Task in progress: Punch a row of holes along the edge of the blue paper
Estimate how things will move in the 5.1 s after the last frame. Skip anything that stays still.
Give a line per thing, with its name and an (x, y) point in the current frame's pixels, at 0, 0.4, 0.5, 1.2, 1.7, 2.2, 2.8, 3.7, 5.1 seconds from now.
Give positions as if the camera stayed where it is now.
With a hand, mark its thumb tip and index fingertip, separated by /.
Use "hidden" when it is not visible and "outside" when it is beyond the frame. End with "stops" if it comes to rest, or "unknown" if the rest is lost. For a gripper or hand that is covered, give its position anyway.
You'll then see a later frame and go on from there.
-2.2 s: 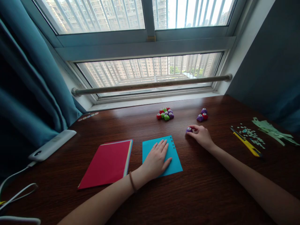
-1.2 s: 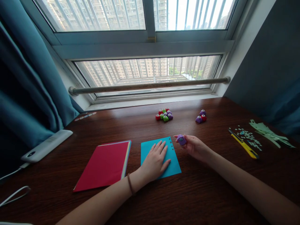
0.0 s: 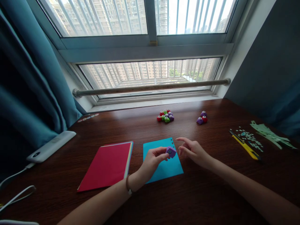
purple craft punch: (171, 152) (161, 146) (160, 146) (144, 161) (141, 157) (145, 151) (147, 150) (148, 151) (191, 124)
yellow utility knife: (247, 147) (245, 149) (236, 138) (193, 161) (178, 180) (172, 160) (168, 157) (174, 151) (193, 121)
left hand: (170, 154)/(173, 152) (161, 148)/(164, 144) (160, 149)/(162, 143) (154, 167)/(150, 154) (147, 158)/(146, 150) (154, 157)/(147, 147) (156, 157)/(147, 147) (156, 158)/(146, 150) (167, 168)/(166, 146)
right hand: (180, 147)/(177, 141) (231, 134)/(237, 137) (235, 137)/(239, 141) (179, 155)/(178, 153) (180, 178)/(167, 171) (181, 161)/(172, 141) (177, 160)/(168, 145) (181, 155)/(172, 140) (192, 123)/(192, 122)

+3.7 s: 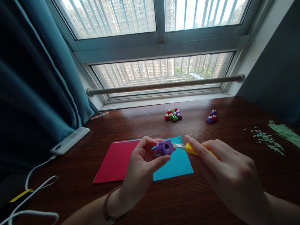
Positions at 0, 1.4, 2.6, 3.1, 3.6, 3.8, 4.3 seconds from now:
purple craft punch: (165, 148) (201, 123) (206, 122) stops
yellow utility knife: (193, 149) (204, 120) (235, 140) (241, 147) stops
blue paper sheet: (172, 159) (172, 155) (177, 155) stops
left hand: (170, 155)/(159, 147) (176, 166)/(176, 144) (185, 171)/(185, 156) (185, 170)/(185, 152) stops
right hand: (197, 154)/(187, 138) (202, 121)/(202, 121) (234, 143)/(233, 136) (197, 157)/(195, 154) (185, 161)/(187, 162) (187, 161)/(188, 161) (228, 121)/(229, 122)

